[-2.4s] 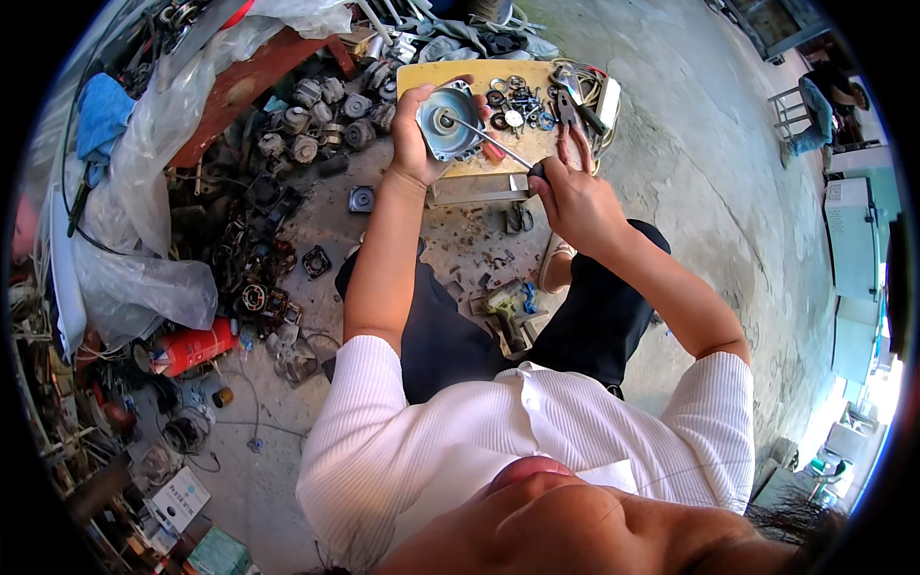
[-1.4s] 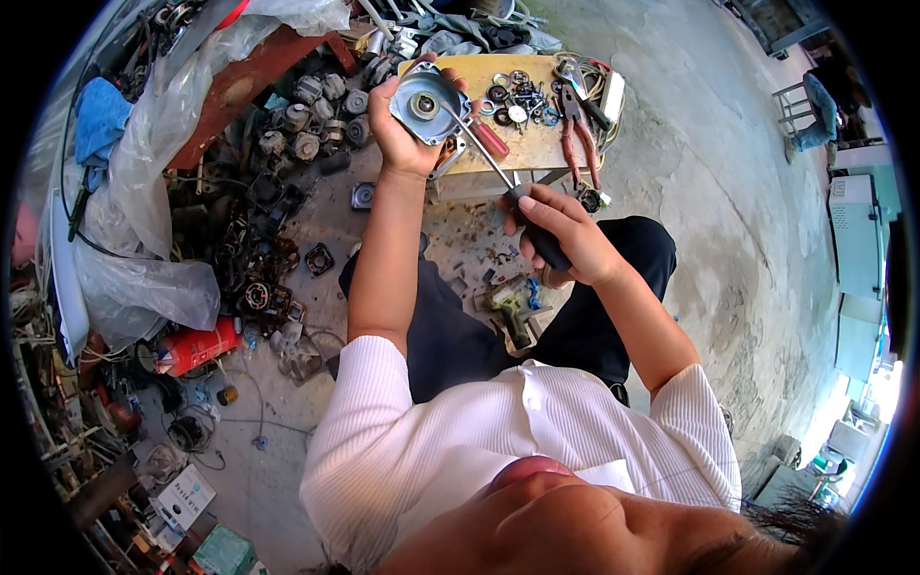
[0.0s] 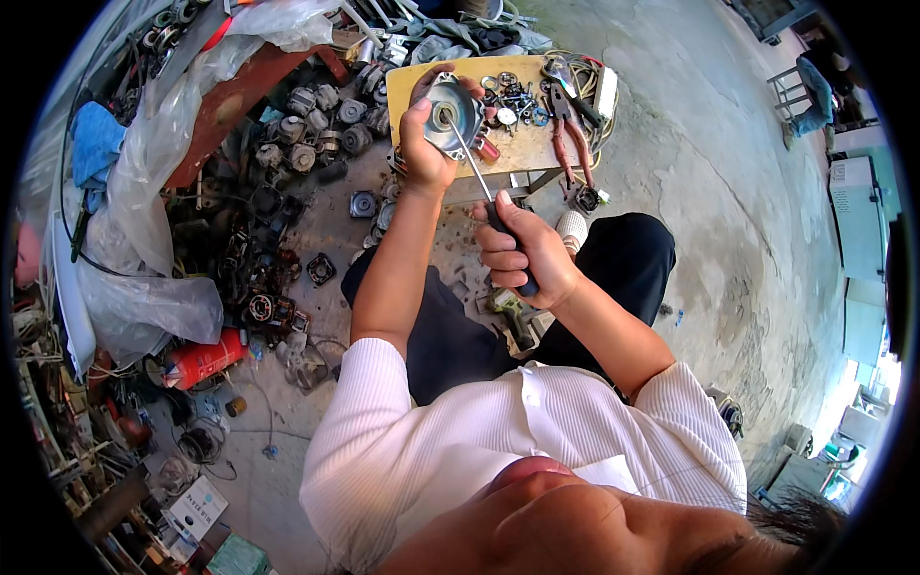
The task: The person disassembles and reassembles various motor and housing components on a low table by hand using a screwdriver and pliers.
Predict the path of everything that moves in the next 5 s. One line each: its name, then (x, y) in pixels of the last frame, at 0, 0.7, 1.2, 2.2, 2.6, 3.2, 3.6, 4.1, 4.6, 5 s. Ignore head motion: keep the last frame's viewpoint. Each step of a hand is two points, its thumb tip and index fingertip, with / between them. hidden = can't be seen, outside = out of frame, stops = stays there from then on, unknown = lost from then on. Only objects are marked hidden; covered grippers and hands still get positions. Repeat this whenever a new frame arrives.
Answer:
silver motor end cover: (447, 116) (469, 120) (448, 113) (453, 116) (456, 117) (466, 109) (459, 96) (451, 99) (467, 96) (477, 87)
black-handled screwdriver: (490, 203) (517, 185) (522, 195) (513, 195) (506, 204) (525, 170) (533, 131) (535, 127) (575, 86) (579, 80)
left hand: (423, 100)/(452, 67) (452, 95)/(473, 74) (411, 86)/(457, 69) (418, 90)/(468, 69) (427, 93)/(477, 72) (455, 81)/(467, 65) (431, 74)/(458, 71) (423, 67)/(457, 70) (456, 62)/(471, 65) (487, 59)/(476, 57)
right hand: (502, 192)/(480, 214) (516, 193)/(518, 213) (532, 183)/(514, 213) (528, 187)/(501, 208) (515, 203)/(491, 218) (515, 174)/(528, 192) (529, 147)/(549, 142) (535, 138)/(552, 138) (597, 98)/(590, 82) (589, 79)/(598, 68)

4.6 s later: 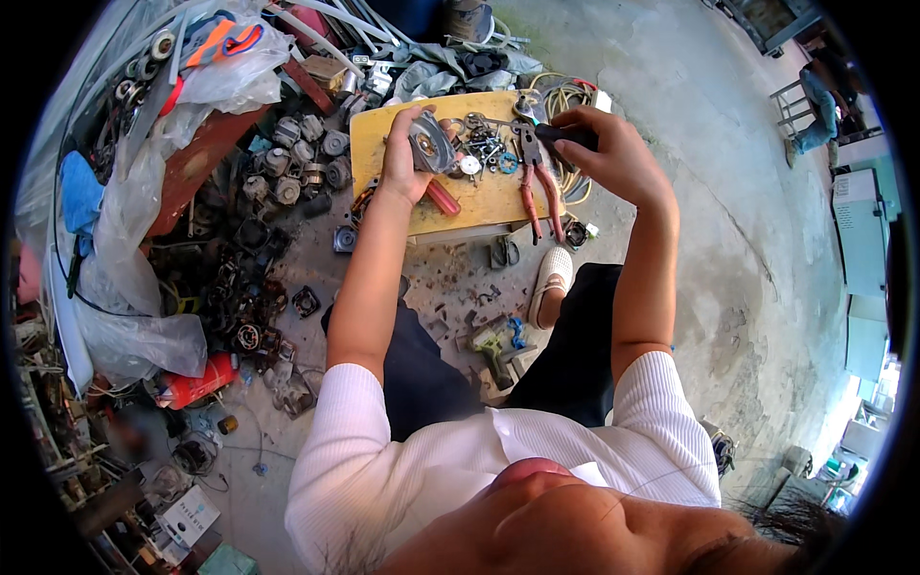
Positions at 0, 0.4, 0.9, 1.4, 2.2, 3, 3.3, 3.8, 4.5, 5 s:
silver motor end cover: (428, 144) (439, 132) (419, 140) (430, 155) (420, 150) (461, 168) (461, 169) (442, 159) (435, 164) (456, 186)
black-handled screwdriver: (539, 131) (540, 126) (540, 120) (547, 117) (554, 123) (538, 133) (534, 135) (525, 141) (605, 101) (547, 152)
left hand: (413, 107)/(434, 107) (446, 102)/(440, 97) (392, 102)/(435, 101) (403, 116)/(450, 116) (383, 112)/(435, 109) (441, 121)/(481, 123) (441, 121)/(481, 123) (402, 122)/(450, 118) (396, 124)/(449, 124) (424, 138)/(479, 146)
right hand: (563, 145)/(557, 125) (550, 125)/(564, 109) (553, 106)/(571, 99) (580, 92)/(588, 95) (615, 93)/(604, 97) (474, 173)/(477, 160) (472, 174)/(478, 159) (500, 143)/(497, 129) (588, 86)/(588, 76) (668, 102)/(640, 93)

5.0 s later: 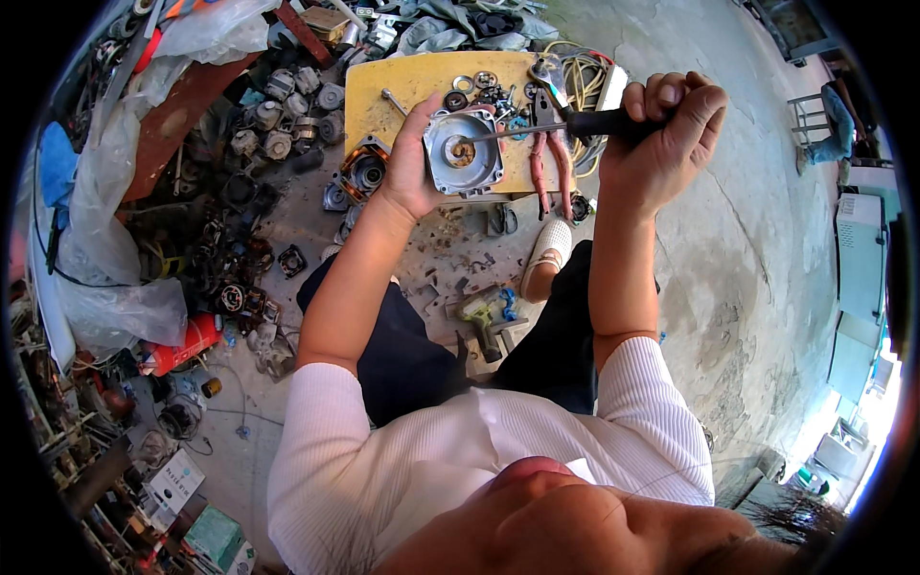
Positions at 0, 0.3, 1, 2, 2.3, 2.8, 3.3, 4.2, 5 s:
silver motor end cover: (461, 151) (450, 153) (414, 145) (418, 187) (422, 247) (434, 238) (427, 251) (433, 258) (422, 256)
black-handled screwdriver: (574, 125) (547, 126) (540, 114) (537, 214) (520, 234) (511, 230) (522, 230) (525, 215) (544, 217)
left hand: (429, 94)/(490, 108) (411, 93)/(483, 109) (357, 87)/(441, 88) (368, 142)/(422, 130) (392, 220)/(418, 201) (426, 208)/(431, 202) (382, 221)/(429, 205) (382, 236)/(433, 205) (352, 237)/(421, 204)
right hand: (719, 95)/(689, 79) (657, 98)/(659, 69) (532, 112)/(528, 96) (490, 231)/(493, 205) (500, 255)/(500, 232) (501, 246)/(495, 227) (508, 239)/(499, 227) (524, 213)/(524, 184) (534, 229)/(525, 200)

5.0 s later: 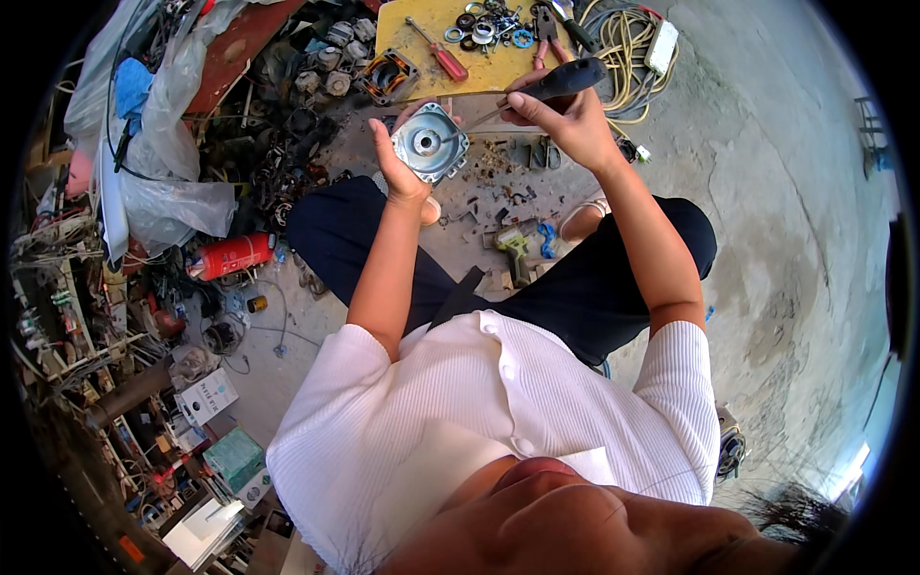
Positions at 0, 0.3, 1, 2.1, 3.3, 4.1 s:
silver motor end cover: (428, 142) (426, 135) (433, 138) (433, 140) (486, 157) (416, 126)
black-handled screwdriver: (528, 93) (530, 91) (517, 110) (516, 111) (535, 101) (509, 143)
left hand: (364, 120)/(430, 99) (369, 108)/(423, 95) (372, 110)/(432, 100) (395, 116)/(429, 97) (508, 185)/(490, 127) (411, 124)/(400, 125)
right hand: (513, 99)/(511, 82) (521, 94)/(516, 83) (499, 118)/(499, 108) (498, 120)/(494, 116) (516, 116)/(524, 109) (496, 156)/(507, 148)

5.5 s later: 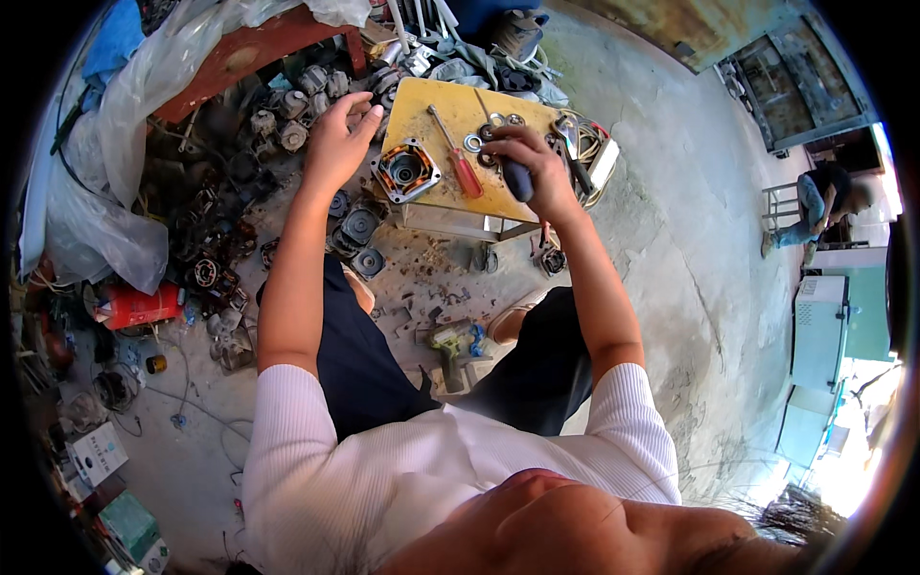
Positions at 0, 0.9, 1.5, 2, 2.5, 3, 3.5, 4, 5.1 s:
black-handled screwdriver: (507, 158) (477, 170) hidden hidden hidden hidden (495, 161) stops
motor stator with orange windings: (405, 170) (410, 168) (413, 154) (460, 134) (481, 168) (488, 184) (487, 195) (493, 200) (491, 205)
gray metal motor end cover: (405, 172) (419, 176) (430, 170) (441, 141) (450, 169) (455, 183) (447, 194) (430, 204) (448, 210)
left hand: (381, 109)/(368, 97) (410, 203)/(390, 141) (415, 190)/(408, 137) (448, 156)/(415, 95) (461, 204)/(462, 138) (470, 222)/(471, 150) (455, 228)/(457, 157) (436, 204)/(448, 173) (454, 242)/(466, 170)
right hand: (500, 165)/(490, 149) (493, 176)/(469, 156) (449, 182)/(452, 116) (464, 173)/(467, 129) (463, 213)/(481, 146) (471, 227)/(485, 162) (479, 237)/(489, 166) (502, 214)/(477, 198) (480, 234)/(489, 176)

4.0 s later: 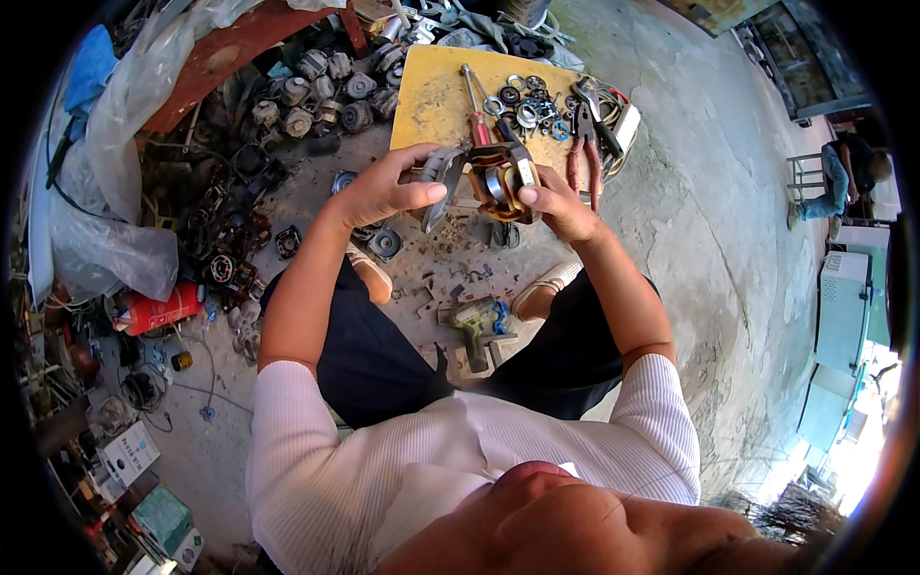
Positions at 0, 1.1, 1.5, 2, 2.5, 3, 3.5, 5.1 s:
motor stator with orange windings: (503, 181) (502, 188) (506, 186) (505, 207) (502, 249) (484, 264) (491, 252) (356, 215)
gray metal motor end cover: (440, 185) (459, 189) (456, 190) (454, 207) (450, 252) (449, 265) (447, 238) (357, 78)
left hand: (441, 190)/(455, 153) (465, 227)/(474, 149) (463, 230)/(469, 150) (448, 242)/(466, 163) (418, 274)/(455, 214) (418, 282)/(449, 236) (436, 273)/(457, 222) (317, 67)/(354, 77)
right hand: (514, 196)/(488, 178) (491, 219)/(499, 153) (498, 214)/(499, 157) (495, 244)/(498, 162) (505, 286)/(489, 208) (490, 295)/(480, 235) (491, 284)/(491, 238) (346, 198)/(347, 218)

